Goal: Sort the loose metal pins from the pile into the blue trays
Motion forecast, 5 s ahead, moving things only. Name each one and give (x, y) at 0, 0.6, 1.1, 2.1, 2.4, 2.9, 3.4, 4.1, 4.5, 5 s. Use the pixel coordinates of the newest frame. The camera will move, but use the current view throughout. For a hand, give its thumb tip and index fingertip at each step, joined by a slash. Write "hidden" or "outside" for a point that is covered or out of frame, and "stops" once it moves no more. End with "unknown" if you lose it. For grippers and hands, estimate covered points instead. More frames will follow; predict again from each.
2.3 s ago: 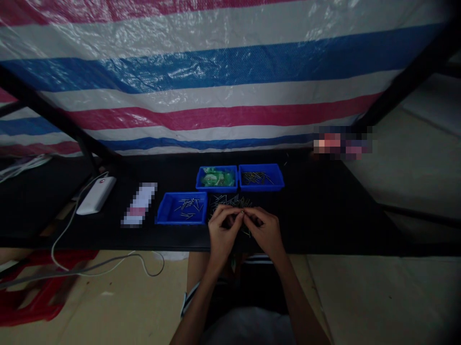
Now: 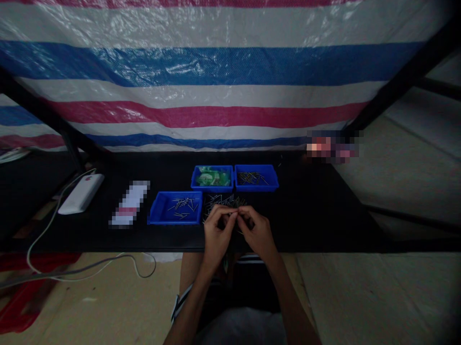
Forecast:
thin metal pin: (237, 212) (242, 216) (241, 216) (241, 217) (241, 217) (259, 169) hidden hidden hidden hidden
right hand: (237, 216)/(235, 214) (241, 218)/(234, 213) (242, 218)/(239, 215) (241, 219)/(238, 216) (241, 219)/(238, 217) (262, 172)/(262, 170) (248, 214)/(243, 209) (239, 213)/(238, 213) stops

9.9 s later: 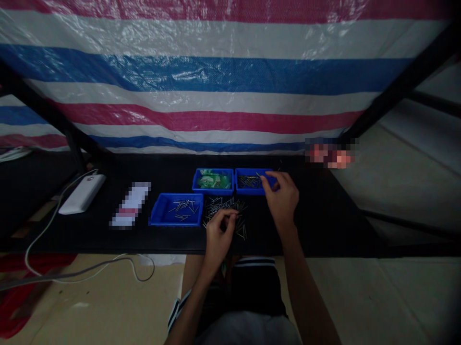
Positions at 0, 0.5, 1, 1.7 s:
right hand: (266, 178)/(266, 177) (246, 211)/(244, 209) (242, 214)/(241, 216) (239, 218)/(234, 217)

